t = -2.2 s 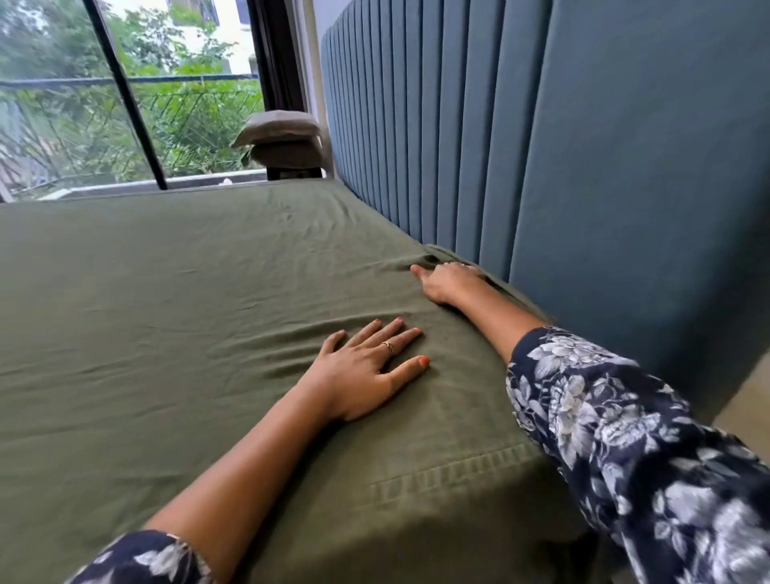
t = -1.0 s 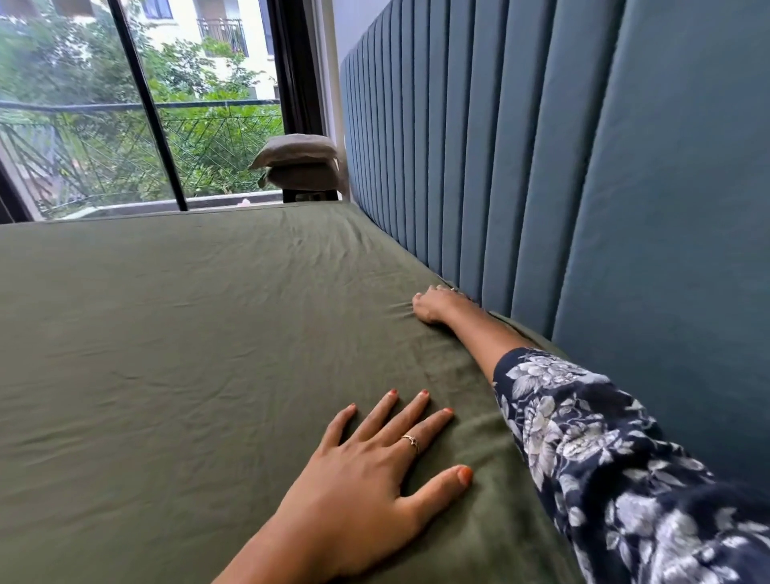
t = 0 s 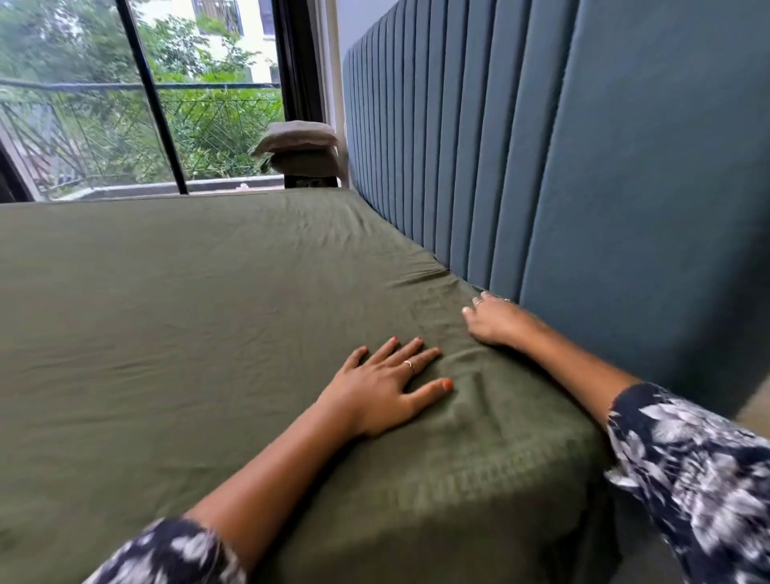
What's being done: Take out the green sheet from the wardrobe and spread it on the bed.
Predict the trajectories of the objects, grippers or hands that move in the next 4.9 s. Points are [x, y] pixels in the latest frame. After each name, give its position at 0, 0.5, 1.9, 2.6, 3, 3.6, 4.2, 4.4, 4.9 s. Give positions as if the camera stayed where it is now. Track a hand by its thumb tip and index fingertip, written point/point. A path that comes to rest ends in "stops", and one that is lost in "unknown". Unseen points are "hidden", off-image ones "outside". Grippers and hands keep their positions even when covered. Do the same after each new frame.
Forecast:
green bed sheet: [217, 325] [204, 338] [214, 371] [258, 394] [272, 379] [286, 361] [294, 351] [260, 361] [212, 333]
left hand: [446, 383]/[441, 345] [503, 423]/[492, 371] [631, 521]/[630, 506] [524, 557]/[524, 538] [510, 545]/[514, 533] [503, 491]/[487, 479] [521, 532]/[496, 516] outside [434, 401]/[406, 349]
right hand: [464, 306]/[481, 299] [465, 310]/[481, 298] [638, 427]/[649, 397] [633, 433]/[612, 377] [635, 440]/[612, 373] [628, 447]/[609, 433] [604, 457]/[613, 491] [622, 479]/[632, 507] [462, 306]/[487, 299]

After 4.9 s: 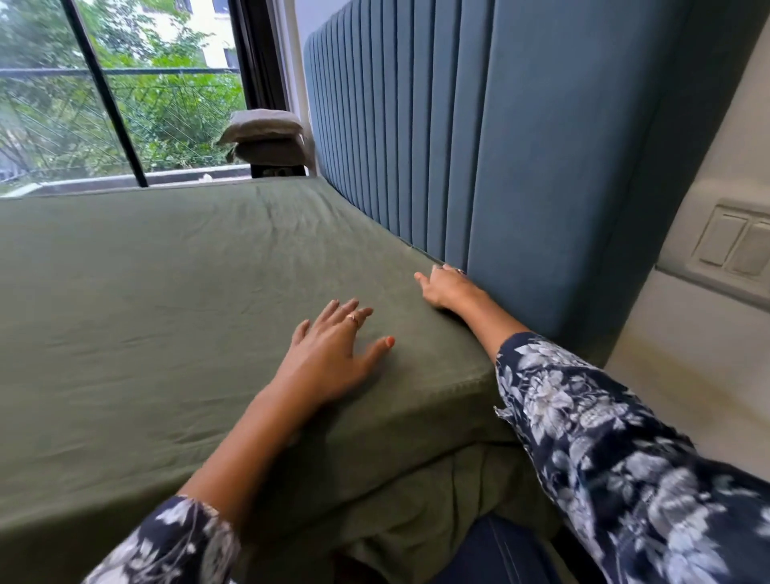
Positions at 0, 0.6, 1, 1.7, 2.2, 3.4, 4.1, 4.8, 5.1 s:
green bed sheet: [205, 307] [178, 307] [200, 301] [209, 292] [130, 321] [79, 391] [26, 396] [95, 374] [136, 374]
left hand: [393, 339]/[372, 305] [380, 343]/[367, 319] [376, 341]/[369, 311] [376, 341]/[371, 326] [388, 371]/[381, 339] [184, 563]/[185, 565] [179, 575]/[173, 570] [97, 530]/[166, 508] [100, 541]/[169, 525]
right hand: [418, 273]/[440, 268] [391, 268]/[430, 272] [390, 234]/[412, 241] [430, 251]/[449, 269] [458, 290]/[480, 298] [356, 526]/[372, 506] [342, 476]/[344, 473] [403, 410]/[351, 410] [420, 461]/[405, 490]

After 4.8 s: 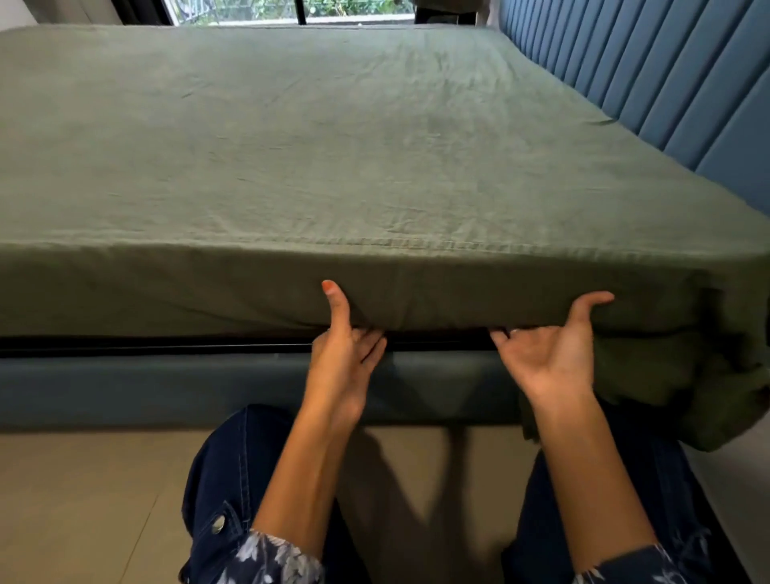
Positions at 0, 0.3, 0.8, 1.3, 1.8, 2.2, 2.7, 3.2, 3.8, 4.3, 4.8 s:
green bed sheet: [337, 163] [367, 172] [407, 176] [422, 166] [457, 156] [458, 159] [495, 173] [518, 177] [546, 171] [406, 165] [376, 157]
left hand: [331, 284]/[365, 293] [333, 292]/[369, 305] [542, 361]/[551, 351] [598, 351]/[589, 334] [612, 332]/[607, 310] [632, 322]/[648, 348] [669, 327]/[667, 317] [713, 294]/[646, 277] [742, 287]/[674, 269] outside [602, 265]/[603, 248]
right hand: [604, 275]/[530, 266] [598, 330]/[568, 351] [626, 348]/[637, 335] [740, 334]/[664, 311] [740, 284]/[663, 275] [719, 351]/[759, 389] [735, 338]/[749, 324] [645, 303]/[648, 284] [708, 361]/[716, 326] [741, 320]/[716, 323] [769, 280]/[769, 270]

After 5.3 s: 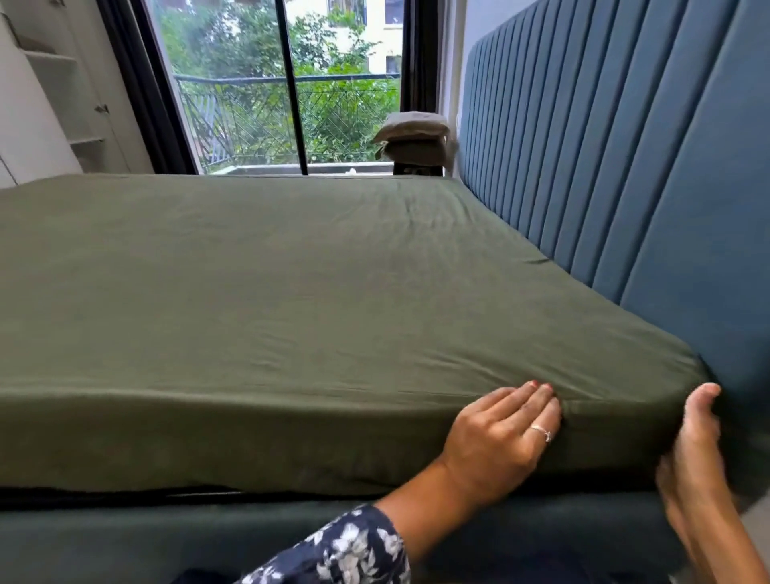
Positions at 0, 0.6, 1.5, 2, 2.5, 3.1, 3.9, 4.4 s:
green bed sheet: [289, 295] [238, 292] [339, 265] [343, 233] [340, 222] [345, 208] [371, 205] [373, 215]
left hand: [544, 407]/[551, 405] [336, 324]/[317, 302] [423, 294]/[402, 279] [495, 302]/[471, 298] [324, 265]/[303, 258] [378, 235]/[370, 232] [416, 225]/[408, 222] [414, 236]/[407, 231]
right hand: [705, 381]/[671, 391] [392, 320]/[409, 303] [505, 282]/[516, 273] [551, 305]/[571, 292] [377, 266]/[375, 273] [417, 231]/[425, 234] [411, 222]/[408, 217] [441, 210]/[454, 204]

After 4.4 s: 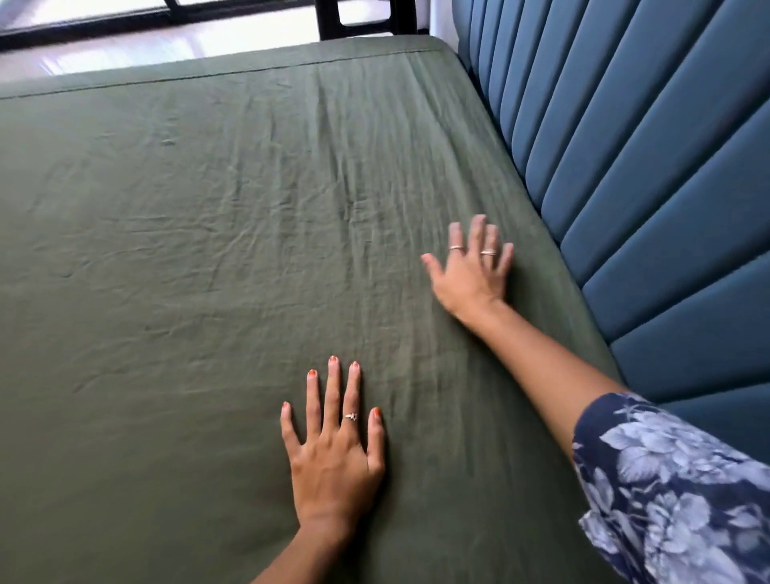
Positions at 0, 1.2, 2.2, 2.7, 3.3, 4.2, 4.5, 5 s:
green bed sheet: [265, 301] [272, 286] [226, 401] [122, 563] outside outside outside outside
left hand: [371, 418]/[351, 373] [369, 415]/[352, 368] outside outside unknown
right hand: [430, 256]/[459, 222] [449, 261]/[454, 233] outside outside unknown

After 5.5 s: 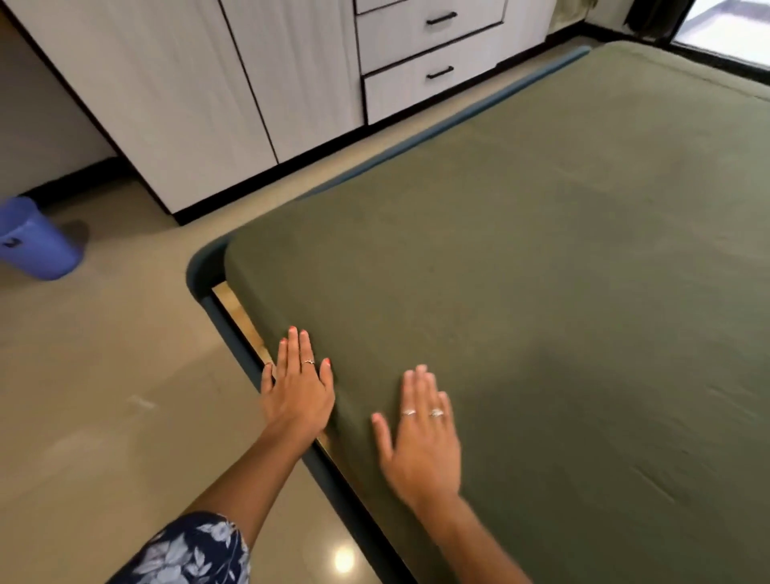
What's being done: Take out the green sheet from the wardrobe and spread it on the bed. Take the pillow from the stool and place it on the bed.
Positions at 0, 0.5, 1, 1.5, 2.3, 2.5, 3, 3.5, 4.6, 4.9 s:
green bed sheet: [541, 289] [476, 266] [465, 269] [532, 268] [713, 316] stops
left hand: [322, 354]/[297, 325] [278, 258]/[248, 243] [259, 241]/[241, 229] [266, 242]/[242, 229] [199, 65]/[240, 68] outside outside outside outside outside
right hand: [377, 413]/[406, 378] [267, 328]/[278, 284] [252, 272]/[270, 262] [239, 252]/[266, 253] [237, 113]/[279, 140] outside outside outside outside outside

